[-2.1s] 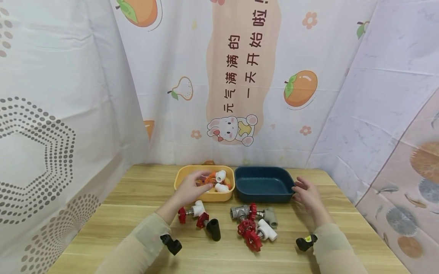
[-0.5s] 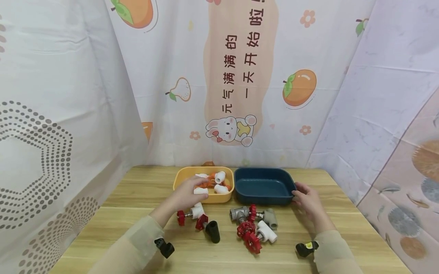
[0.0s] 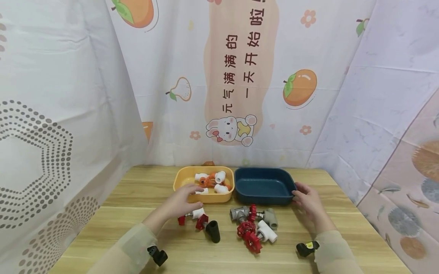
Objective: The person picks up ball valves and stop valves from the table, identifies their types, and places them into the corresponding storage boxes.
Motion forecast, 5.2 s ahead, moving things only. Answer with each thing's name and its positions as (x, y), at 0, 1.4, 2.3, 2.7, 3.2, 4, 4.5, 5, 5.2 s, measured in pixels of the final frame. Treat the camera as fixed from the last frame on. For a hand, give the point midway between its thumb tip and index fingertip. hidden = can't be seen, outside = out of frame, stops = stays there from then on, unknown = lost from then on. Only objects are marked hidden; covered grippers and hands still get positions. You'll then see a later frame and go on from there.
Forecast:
white stop valve with red handwheel: (194, 215) (193, 212) (192, 213) (193, 209) (194, 206) (200, 198) (207, 193) (213, 188) (214, 185)
left hand: (201, 199) (189, 216) (185, 222) (184, 219) (185, 213) (192, 205) (198, 200) (204, 194) (206, 190)

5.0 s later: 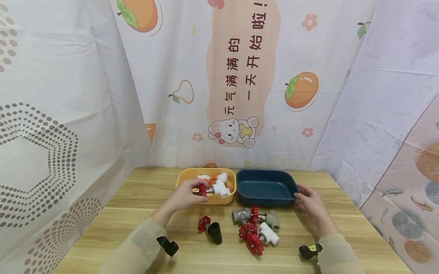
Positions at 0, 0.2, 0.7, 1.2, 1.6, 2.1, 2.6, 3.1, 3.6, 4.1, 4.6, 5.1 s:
white stop valve with red handwheel: (215, 190) (216, 186) (221, 178) (232, 174) (241, 172) (250, 172) (254, 176) (258, 188) stops
left hand: (206, 195) (208, 191) (214, 182) (226, 178) (236, 176) (248, 176) (252, 180) (256, 180) (255, 178) (255, 175) (248, 172) (240, 172)

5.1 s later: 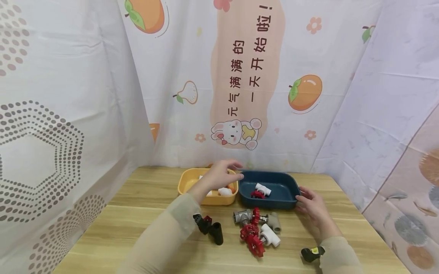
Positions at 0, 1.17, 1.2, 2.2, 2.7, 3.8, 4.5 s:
left hand: (243, 173) (217, 184) (217, 184) (210, 203) (209, 214) (209, 228) (211, 233)

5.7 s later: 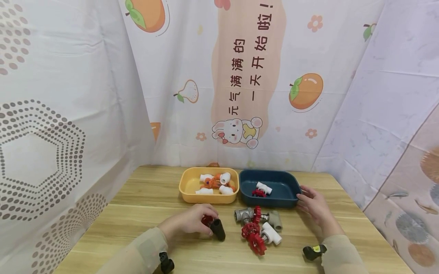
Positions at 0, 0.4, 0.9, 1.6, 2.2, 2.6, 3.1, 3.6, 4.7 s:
black stop valve with red handwheel: (215, 227) (216, 226) (216, 226) (218, 219) (220, 201) (223, 190) (225, 186) (229, 180) (249, 177)
left hand: (214, 230) (215, 229) (216, 230) (217, 224) (219, 204) (222, 194) (224, 189) (230, 184) (248, 179)

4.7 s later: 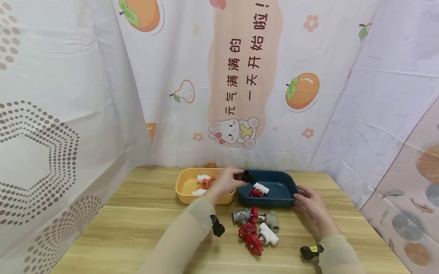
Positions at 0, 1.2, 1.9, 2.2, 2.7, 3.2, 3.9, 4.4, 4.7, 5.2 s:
left hand: (245, 179) (250, 180) (250, 178) (249, 175) (249, 171) (248, 175) (244, 185) (243, 192) (242, 198) (239, 205)

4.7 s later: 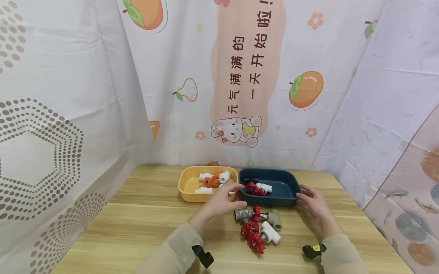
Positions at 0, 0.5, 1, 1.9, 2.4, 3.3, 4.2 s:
left hand: (245, 197) (241, 204) (240, 211) (241, 218) (241, 218) (242, 216) (242, 212)

